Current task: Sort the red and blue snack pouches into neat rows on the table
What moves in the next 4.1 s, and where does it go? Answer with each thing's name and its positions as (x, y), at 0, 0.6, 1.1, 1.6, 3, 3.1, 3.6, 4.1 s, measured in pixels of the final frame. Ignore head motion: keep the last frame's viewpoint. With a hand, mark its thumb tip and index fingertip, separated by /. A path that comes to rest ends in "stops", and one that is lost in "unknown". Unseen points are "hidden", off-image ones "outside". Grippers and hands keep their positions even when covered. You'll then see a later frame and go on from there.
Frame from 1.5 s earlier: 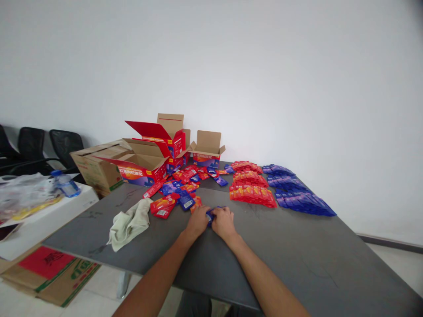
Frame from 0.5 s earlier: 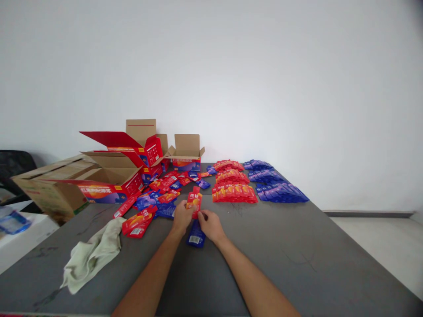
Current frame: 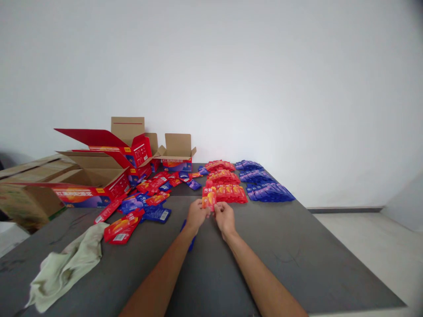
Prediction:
red snack pouch: (209, 199) (229, 191) (231, 191) (235, 192) stops
blue snack pouch: (187, 234) (187, 234) (187, 234) (191, 237) (199, 216) (199, 217) (199, 221) (201, 221)
blue snack pouch: (156, 214) (156, 214) (156, 214) (156, 214) (156, 214) (156, 214) (155, 213) (173, 212)
left hand: (211, 207)/(209, 203) (213, 206)/(214, 201) (208, 214)/(210, 208) (194, 232)/(190, 225) (199, 216)/(199, 210) (198, 218)/(199, 211) (183, 216)/(176, 210) (188, 218)/(185, 216)
right hand: (215, 203)/(215, 206) (233, 188)/(234, 190) (236, 191)/(236, 193) (209, 211)/(208, 216) (203, 221)/(205, 211) (202, 222)/(203, 209) (198, 222)/(197, 217) (200, 221)/(199, 219)

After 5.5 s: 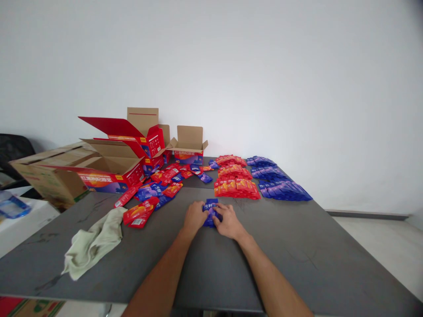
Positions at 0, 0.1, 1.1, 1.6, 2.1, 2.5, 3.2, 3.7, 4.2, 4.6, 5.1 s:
blue snack pouch: (215, 212) (215, 212) (215, 214) (215, 214) (215, 214) (215, 214) (213, 210) (213, 210) (214, 210) (213, 210) (206, 210)
blue snack pouch: (206, 178) (206, 178) (206, 178) (202, 175) (195, 181) (192, 191) (202, 212) (203, 213) (203, 214) (203, 214) (197, 215)
left hand: (207, 211)/(208, 206) (208, 211)/(212, 207) (202, 200)/(205, 197) (198, 191)/(197, 185) (191, 190)/(196, 190) (192, 190)/(191, 190) (201, 217)/(199, 201) (201, 215)/(210, 208) (202, 221)/(212, 211) (203, 219)/(210, 210) (183, 203)/(185, 200)
right hand: (215, 217)/(212, 209) (213, 219)/(212, 209) (208, 198)/(205, 197) (202, 184)/(203, 178) (194, 188)/(196, 184) (191, 198)/(193, 191) (209, 231)/(208, 207) (209, 231)/(208, 208) (207, 232)/(208, 208) (206, 228)/(208, 208) (198, 216)/(198, 207)

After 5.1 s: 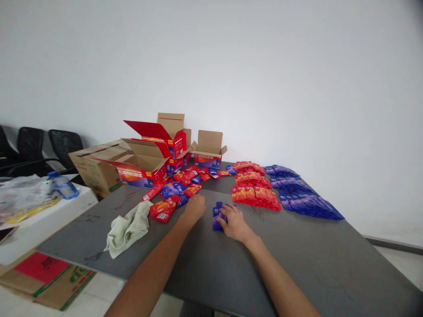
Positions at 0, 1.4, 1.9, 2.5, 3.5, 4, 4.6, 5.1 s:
blue snack pouch: (226, 215) (233, 216) (233, 217) (235, 219) (241, 226) stops
blue snack pouch: (221, 217) (227, 218) (228, 218) (231, 223) stops
blue snack pouch: (217, 218) (223, 217) (224, 219) (226, 222) (226, 222) (226, 222) (226, 222) hidden
blue snack pouch: (182, 201) (213, 213) (218, 216) (219, 216) (218, 219) (218, 219) (218, 219) hidden
blue snack pouch: (174, 188) (174, 188) (174, 188) (174, 188) (180, 189) (183, 191) (181, 191) (205, 213)
left hand: (203, 205)/(205, 202) (204, 205)/(206, 206) (217, 212)/(218, 209) (228, 226)/(227, 214) (174, 191)/(177, 188) (178, 192)/(178, 190) (178, 191)/(177, 185) (200, 209)/(197, 204)
right hand: (218, 219)/(218, 210) (227, 232)/(226, 211) (227, 236)/(225, 213) (230, 242)/(228, 218) (180, 202)/(179, 199) (181, 206)/(182, 201) (187, 200)/(186, 192) (216, 217)/(213, 207)

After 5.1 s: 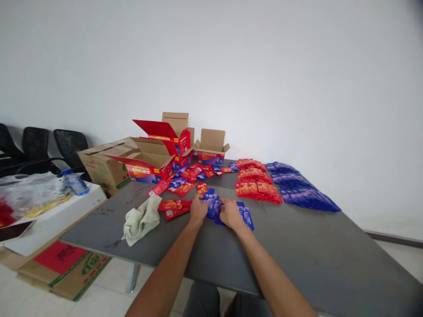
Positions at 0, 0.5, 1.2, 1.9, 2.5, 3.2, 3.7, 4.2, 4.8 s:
blue snack pouch: (246, 217) (246, 217) (247, 215) (245, 215) (251, 216) (260, 216) (263, 222) stops
blue snack pouch: (211, 205) (211, 209) (213, 212) (212, 210) (219, 213) (231, 215) stops
left hand: (207, 202)/(204, 198) (207, 206)/(204, 202) (241, 213)/(241, 211) (235, 218)/(231, 208) (245, 222)/(239, 211) (259, 225)/(248, 210) (227, 207)/(222, 198) (184, 193)/(186, 188) (181, 184)/(182, 179)
right hand: (223, 209)/(219, 200) (217, 225)/(218, 212) (243, 228)/(247, 216) (239, 233)/(239, 211) (249, 235)/(245, 215) (257, 237)/(257, 217) (229, 213)/(225, 202) (190, 196)/(186, 191) (187, 195)/(184, 188)

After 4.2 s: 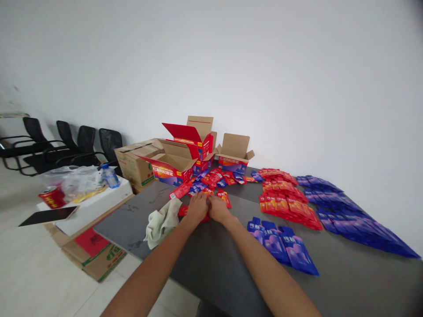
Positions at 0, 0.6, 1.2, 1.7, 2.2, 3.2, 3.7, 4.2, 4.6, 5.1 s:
blue snack pouch: hidden hidden hidden (211, 188) (219, 185) (239, 189) (259, 204) (255, 212) (257, 227) (287, 238)
blue snack pouch: hidden hidden hidden hidden (201, 176) (226, 181) (240, 202) (241, 201) (242, 201) (254, 227)
left hand: (205, 201)/(207, 195) (201, 190)/(203, 184) (207, 193)/(203, 189) (214, 191)/(213, 185) (212, 177)/(210, 178) (228, 191)/(229, 179) (238, 205)/(238, 208) unknown
right hand: (210, 205)/(207, 198) (207, 203)/(204, 195) (214, 202)/(213, 198) (216, 192)/(212, 185) (221, 187)/(218, 187) (243, 200)/(243, 197) (262, 213)/(260, 208) (263, 231)/(255, 216) (258, 243)/(259, 224) (286, 247)/(295, 238)

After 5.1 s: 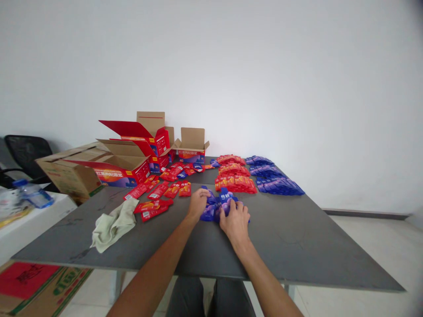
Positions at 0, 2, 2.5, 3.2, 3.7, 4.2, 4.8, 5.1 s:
blue snack pouch: (209, 203) (210, 206) (209, 213) stops
blue snack pouch: hidden (197, 167) (197, 167) (194, 163) (194, 163) (192, 166) (201, 177) (215, 186)
blue snack pouch: hidden hidden hidden hidden hidden hidden (188, 188) (208, 200)
left hand: (207, 197)/(210, 193) (217, 226)/(222, 206) (196, 197)/(200, 189) (187, 176)/(185, 172) (185, 174)/(186, 174) unknown
right hand: (223, 209)/(231, 201) (222, 220)/(223, 207) (201, 194)/(199, 190) (195, 169)/(195, 168) (195, 167)/(195, 166) (200, 169)/(197, 167) (209, 179)/(208, 178) (222, 187)/(222, 180)

